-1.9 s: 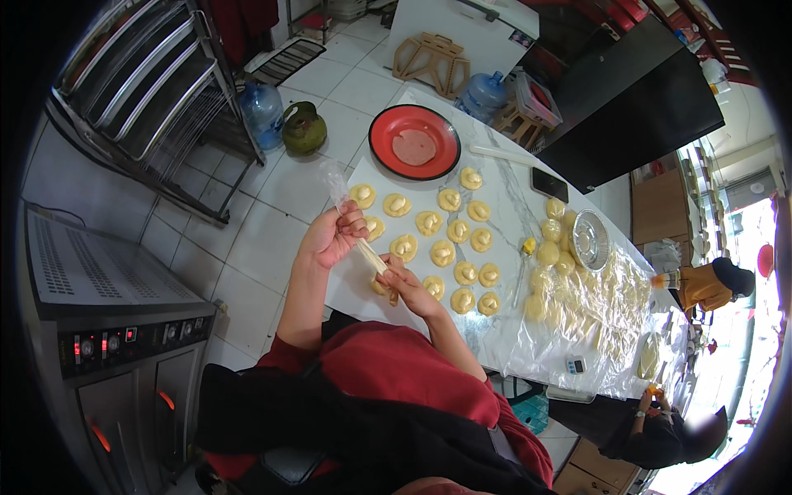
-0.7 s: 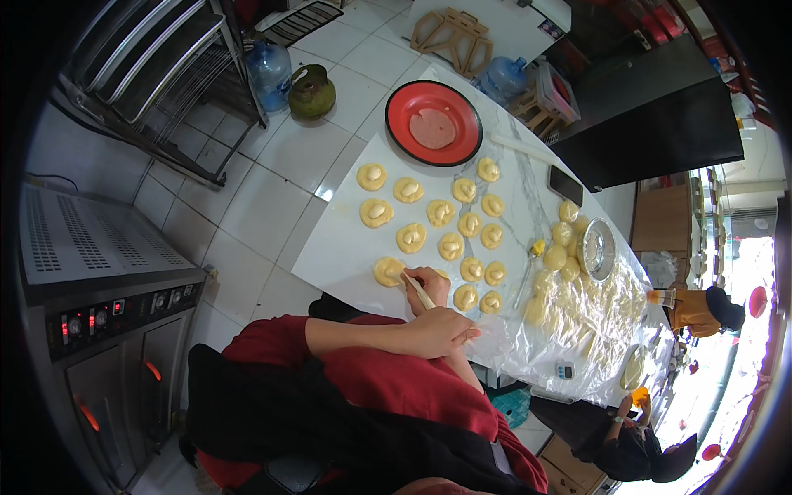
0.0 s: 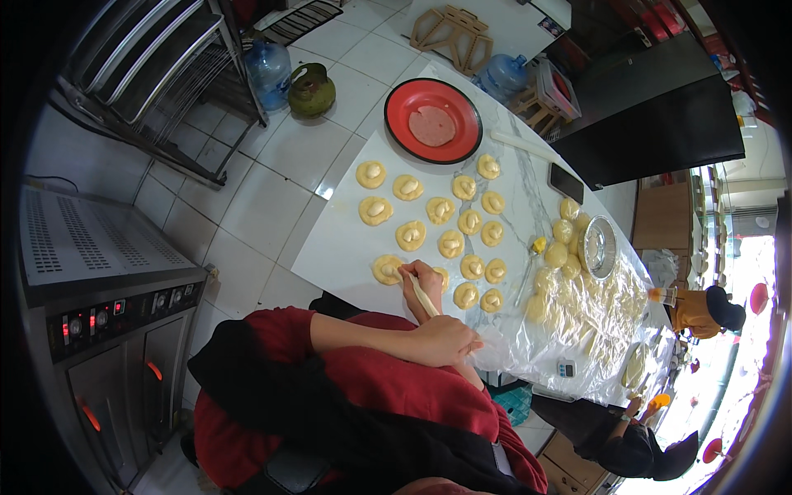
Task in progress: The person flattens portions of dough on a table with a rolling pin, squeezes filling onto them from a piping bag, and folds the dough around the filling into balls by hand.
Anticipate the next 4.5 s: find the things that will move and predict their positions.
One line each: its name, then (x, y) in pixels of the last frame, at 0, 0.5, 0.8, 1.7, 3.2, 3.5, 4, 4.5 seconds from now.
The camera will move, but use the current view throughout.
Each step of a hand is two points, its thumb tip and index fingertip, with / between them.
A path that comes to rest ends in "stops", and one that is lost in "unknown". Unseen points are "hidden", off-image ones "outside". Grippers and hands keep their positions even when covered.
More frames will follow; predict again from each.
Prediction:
clear piping bag of cream filling: (431, 307) (440, 293) (523, 266) (529, 228) stops
dough portion with filling: (471, 266) (471, 266) (471, 266) (471, 266) (460, 271) (454, 255) (449, 255) (445, 253)
left hand: (479, 347)/(460, 348) (452, 346)/(478, 310) (285, 385)/(360, 364) (167, 437)/(207, 461) (447, 279)/(467, 247) (445, 266)/(454, 243) (437, 265)/(446, 243) (435, 264)/(444, 241)
right hand: (404, 269)/(406, 270) (419, 263)/(417, 271) (499, 248)/(490, 272) (461, 268)/(476, 256) (461, 280)/(478, 261) (596, 337)/(615, 333) (669, 464)/(644, 485) outside

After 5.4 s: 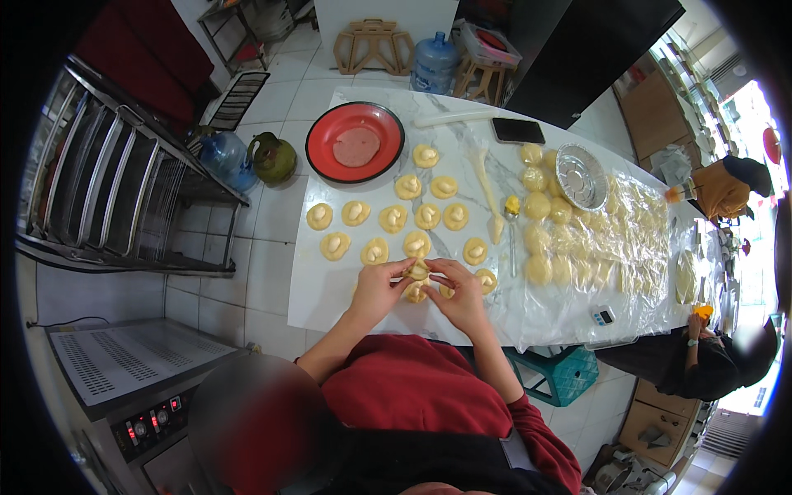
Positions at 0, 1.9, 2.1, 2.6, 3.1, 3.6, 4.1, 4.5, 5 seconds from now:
dough portion with filling: (418, 270) (422, 273) (422, 263) (423, 268) (421, 278) (417, 277) (421, 276) (425, 263) (442, 249)
left hand: (412, 280)/(416, 258) (419, 269)/(419, 256) (413, 263)/(415, 250) (419, 267)/(425, 260) (414, 266)/(427, 271) (408, 260)/(422, 268) (416, 262)/(428, 273) (420, 262)/(426, 251) (448, 259)/(448, 245)
right hand: (429, 282)/(429, 264) (433, 273)/(432, 262) (431, 270)/(430, 260) (433, 276)/(434, 263) (432, 281)/(435, 268) (430, 276)/(433, 267) (437, 281)/(436, 271) (436, 269)/(439, 260) (468, 257)/(488, 234)

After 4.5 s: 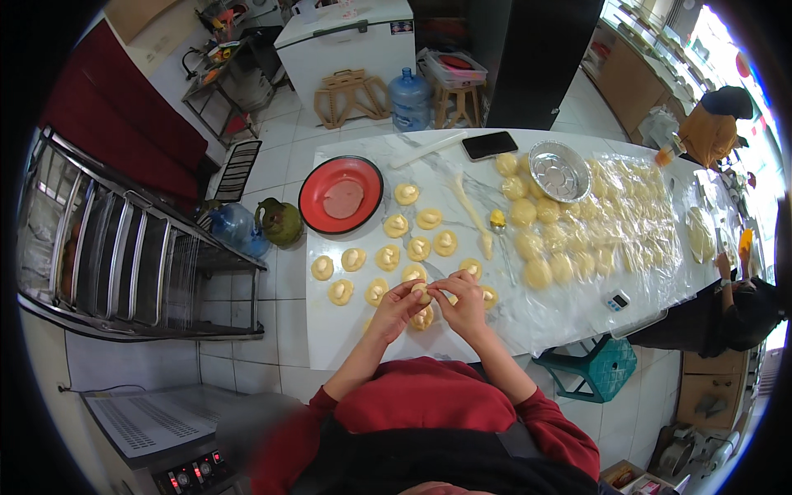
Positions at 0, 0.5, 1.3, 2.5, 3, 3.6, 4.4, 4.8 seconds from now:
dough portion with filling: (421, 292) (439, 276) hidden (442, 276) stops
dough portion with filling: (470, 269) (470, 269) (454, 276) (438, 290) (440, 288) (433, 283) (432, 290) (430, 292)
left hand: (417, 292)/(422, 281) (447, 284)/(445, 271) (444, 285)/(447, 262) (432, 300)/(435, 282) (435, 305)/(421, 264) (421, 285)/(424, 275) (427, 289)/(432, 279) (418, 283)/(427, 280)
right hand: (432, 295)/(433, 286) (466, 278)/(481, 251) (465, 281)/(467, 268) (447, 295)/(448, 280) (443, 294)/(440, 279) (444, 289)/(444, 279) (443, 295)/(445, 284) (440, 295)/(442, 283)

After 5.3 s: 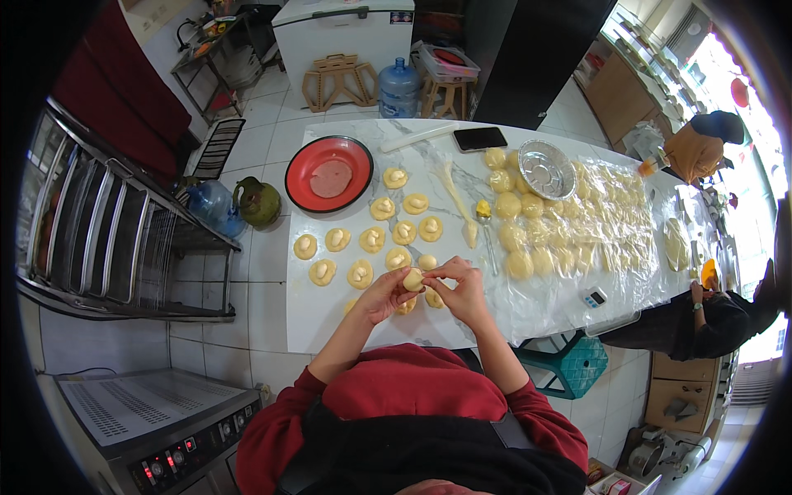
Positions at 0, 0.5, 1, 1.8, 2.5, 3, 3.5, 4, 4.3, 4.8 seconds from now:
dough portion with filling: (413, 281) (415, 271) (418, 279) (409, 280) (449, 252) stops
dough portion with filling: (467, 286) (467, 286) (467, 286) (467, 286) (467, 286) (465, 285) (448, 280) (427, 268) (425, 275) (423, 276)
left hand: (401, 265)/(417, 270) (406, 269)/(417, 265) (410, 270)/(423, 270) (397, 266)/(412, 274) (455, 262)/(458, 252) (421, 263)/(436, 247) (439, 293)/(441, 275) (413, 292)/(411, 267) (414, 292)/(414, 264) (407, 286)/(410, 264)
right hand: (426, 284)/(427, 275) (427, 279)/(429, 272) (429, 282)/(430, 272) (425, 280)/(422, 272) (464, 280)/(476, 255) (462, 294)/(464, 277) (450, 290)/(452, 260) (429, 287)/(433, 265) (431, 282)/(434, 264) (435, 286)/(436, 271)

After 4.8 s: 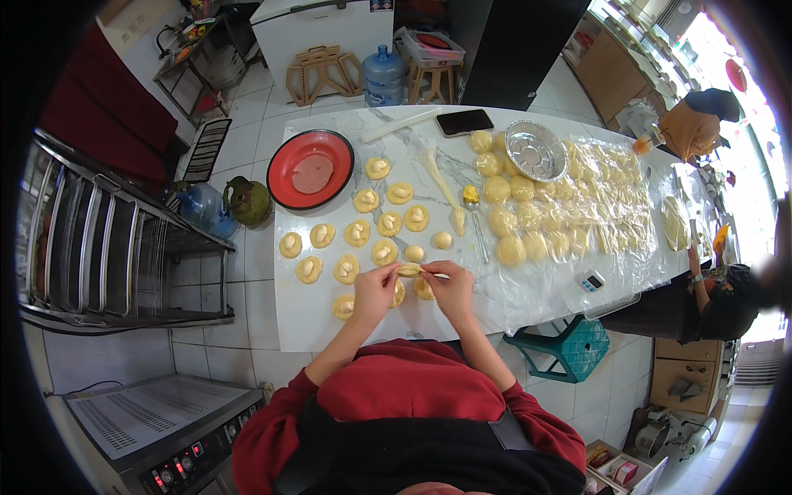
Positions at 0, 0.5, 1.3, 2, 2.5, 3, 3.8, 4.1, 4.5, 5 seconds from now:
dough portion with filling: (410, 269) (407, 265) (407, 270) (410, 273) (416, 284) (441, 275) (455, 273) (458, 268) stops
left hand: (396, 279)/(398, 256) (399, 270)/(388, 248) (400, 270)/(401, 262) (404, 276)/(409, 265) (403, 276)/(414, 270) (424, 269)/(434, 268) (441, 267)/(448, 261) (461, 270)/(461, 262) (439, 269)/(439, 246) (366, 276)/(365, 262)
right hand: (424, 277)/(425, 262) (421, 271)/(419, 262) (419, 271)/(418, 262) (422, 276)/(419, 263) (428, 275)/(427, 263) (453, 275)/(454, 265) (466, 274)/(466, 266) (482, 268)/(490, 247) (466, 282)/(471, 257) (428, 296)/(427, 278)

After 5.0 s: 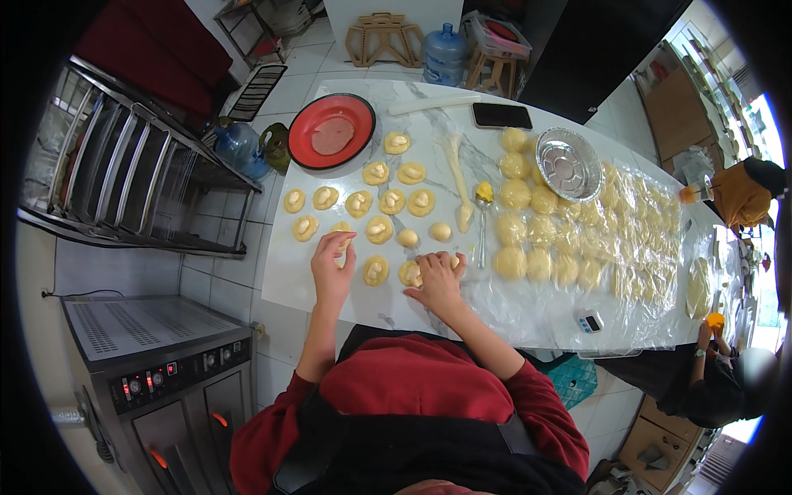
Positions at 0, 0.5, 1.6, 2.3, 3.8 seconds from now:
dough portion with filling: (411, 273) (413, 270) (400, 264) (368, 242) (367, 258)
left hand: (351, 248)/(353, 234) (405, 285)/(412, 258) (386, 269)/(389, 254) (365, 248)/(365, 233) (363, 252)/(378, 246)
right hand: (415, 283)/(419, 265) (418, 278)/(419, 262) (417, 272)/(418, 259) (383, 250)/(382, 241) (374, 259)/(378, 248)

